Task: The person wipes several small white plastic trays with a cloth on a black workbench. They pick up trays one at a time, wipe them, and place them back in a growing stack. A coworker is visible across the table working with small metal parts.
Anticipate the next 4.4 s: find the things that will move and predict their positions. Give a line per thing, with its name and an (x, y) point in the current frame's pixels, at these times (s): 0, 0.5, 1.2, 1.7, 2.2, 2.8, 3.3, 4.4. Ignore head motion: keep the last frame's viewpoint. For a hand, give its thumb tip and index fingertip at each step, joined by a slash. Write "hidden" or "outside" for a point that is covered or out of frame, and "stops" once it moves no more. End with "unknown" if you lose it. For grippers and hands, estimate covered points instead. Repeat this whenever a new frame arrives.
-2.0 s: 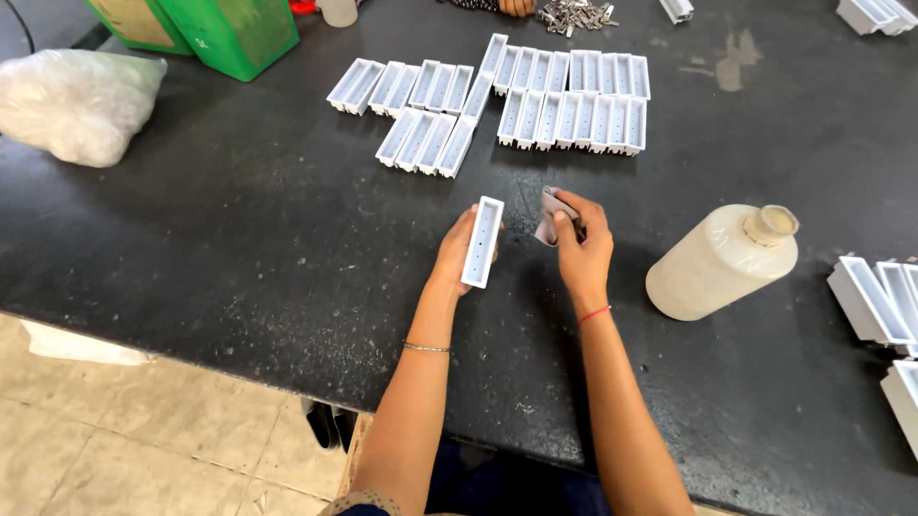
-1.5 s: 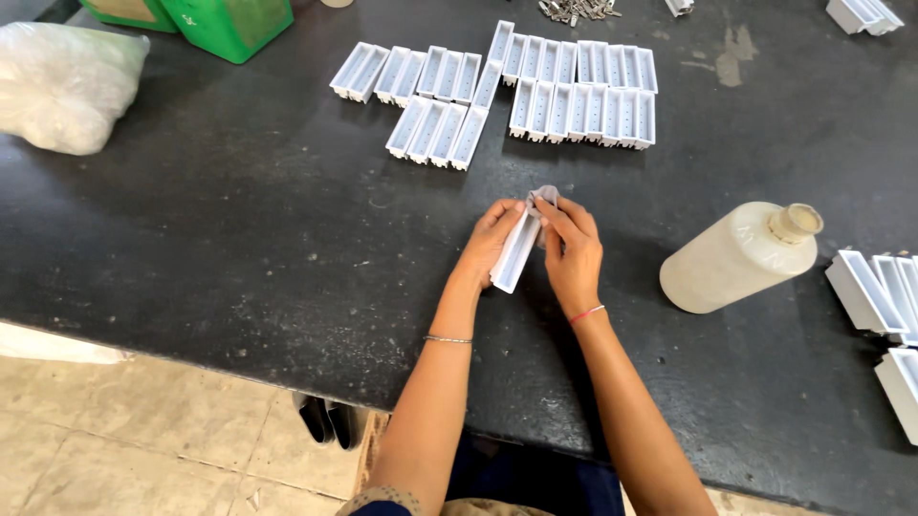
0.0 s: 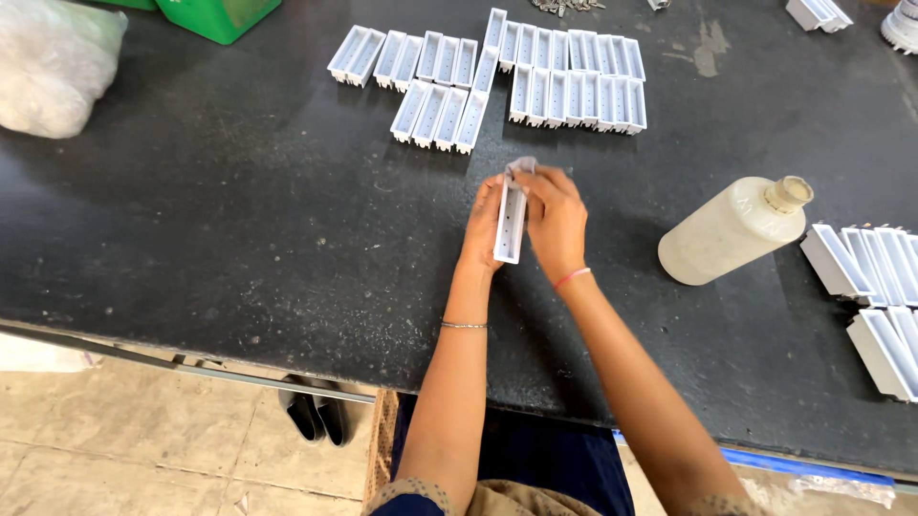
small grey wiping cloth: (521, 172) (519, 255) (555, 242) (531, 167) (507, 290) (548, 180) (555, 178) (567, 208)
left hand: (498, 180)/(508, 180) (498, 180)/(507, 185) (485, 177)/(495, 180) (511, 186)/(519, 184) (493, 179)/(505, 180) (511, 183)/(521, 183) (520, 186)/(529, 187) (509, 183)/(518, 189)
right hand: (531, 189)/(520, 175) (530, 273)/(511, 254) (566, 253)/(552, 233) (544, 190)/(527, 172) (522, 308)/(502, 291) (554, 207)/(534, 181) (562, 207)/(543, 183) (577, 204)/(570, 189)

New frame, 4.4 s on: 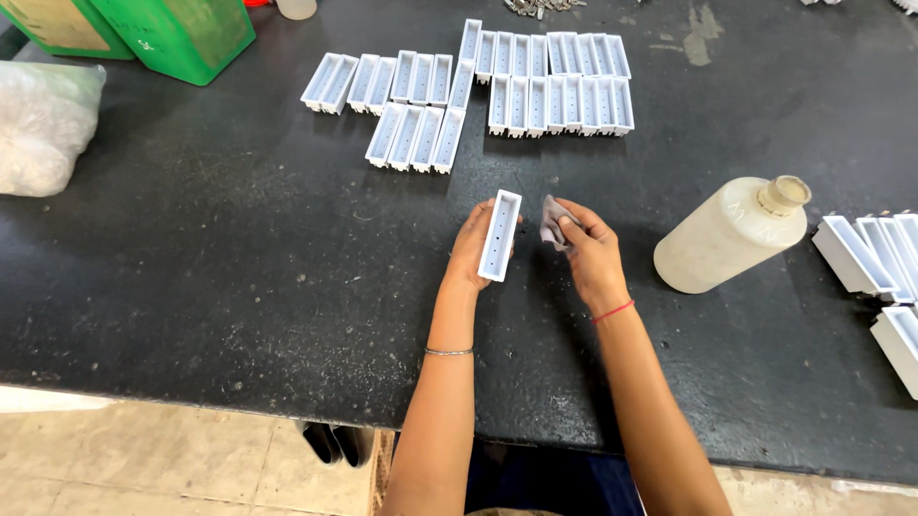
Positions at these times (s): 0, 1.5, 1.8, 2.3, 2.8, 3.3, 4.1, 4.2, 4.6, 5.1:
small white plastic tray: (499, 235) (522, 259) (523, 261) (523, 265) (487, 227) (463, 218) (519, 250) (518, 247) (460, 222) (442, 215)
small grey wiping cloth: (554, 224) (561, 240) (562, 241) (563, 247) (516, 276) (530, 269) (549, 219) (542, 225) (507, 284) (528, 262)
left hand: (492, 202)/(503, 206) (530, 222)/(533, 223) (532, 224)/(534, 224) (535, 226)/(538, 226) (471, 190)/(477, 186) (436, 184)/(457, 174) (526, 203)/(527, 194) (523, 203)/(523, 194) (441, 185)/(444, 179) (427, 195)/(446, 177)
right hand: (564, 219)/(556, 203) (549, 226)/(553, 215) (551, 227)/(555, 218) (550, 232)/(553, 229) (499, 268)/(501, 266) (513, 264)/(516, 261) (547, 224)/(549, 206) (539, 230)/(538, 213) (504, 285)/(492, 278) (521, 260)/(512, 246)

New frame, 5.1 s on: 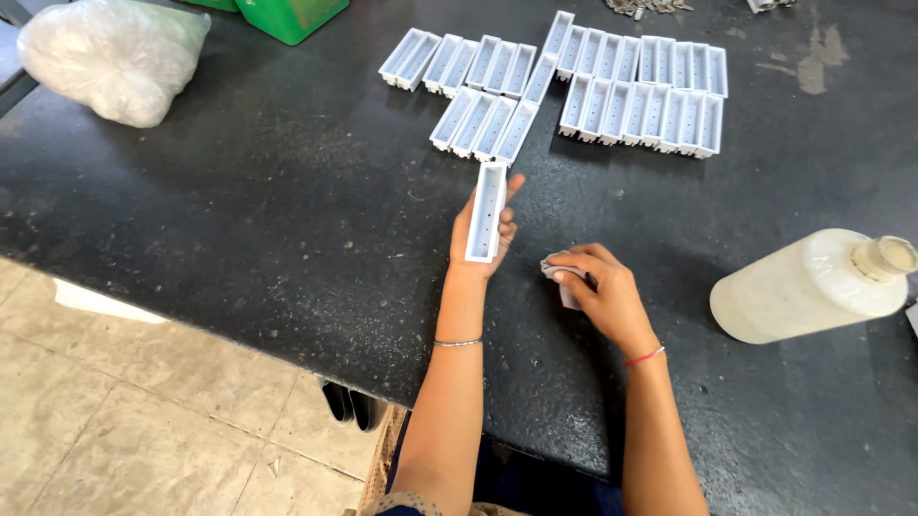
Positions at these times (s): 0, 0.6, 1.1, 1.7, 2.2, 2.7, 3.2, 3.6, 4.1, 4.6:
small white plastic tray: (486, 212) (495, 211) (502, 212) (534, 214) (535, 139) (545, 95) stops
small grey wiping cloth: (564, 278) (565, 281) (538, 283) (545, 270) (531, 184) (532, 147) (536, 162) (613, 226) stops
left hand: (476, 189)/(499, 174) (483, 184)/(499, 170) (484, 181)/(500, 166) (512, 183)/(510, 175) (476, 174)/(479, 169) (477, 176)/(482, 173) (475, 175)/(482, 174) (483, 178)/(489, 178) (575, 190)/(571, 180) (595, 156)/(589, 142)
right hand: (557, 274)/(551, 258) (556, 276)/(553, 261) (528, 286)/(534, 252) (538, 256)/(546, 243) (526, 170)/(531, 163) (528, 137)/(536, 133) (530, 150)/(535, 132) (618, 214)/(617, 206) stops

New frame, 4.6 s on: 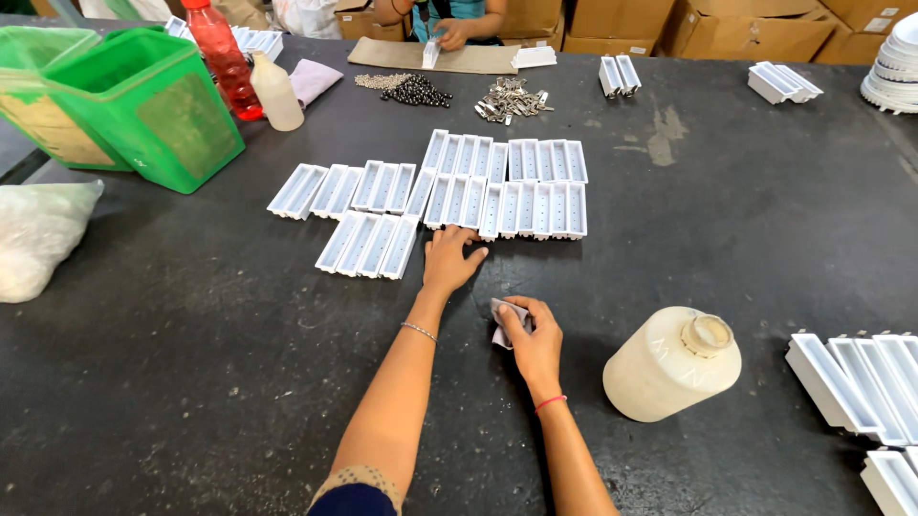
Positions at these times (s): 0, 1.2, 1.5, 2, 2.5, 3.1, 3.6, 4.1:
left hand: (484, 253)/(477, 241) (506, 259)/(502, 250) (521, 257)/(513, 237) (549, 198)/(537, 173) (549, 179)/(517, 161) (569, 179)/(538, 154) (558, 168)/(527, 164) (535, 172)/(532, 168)

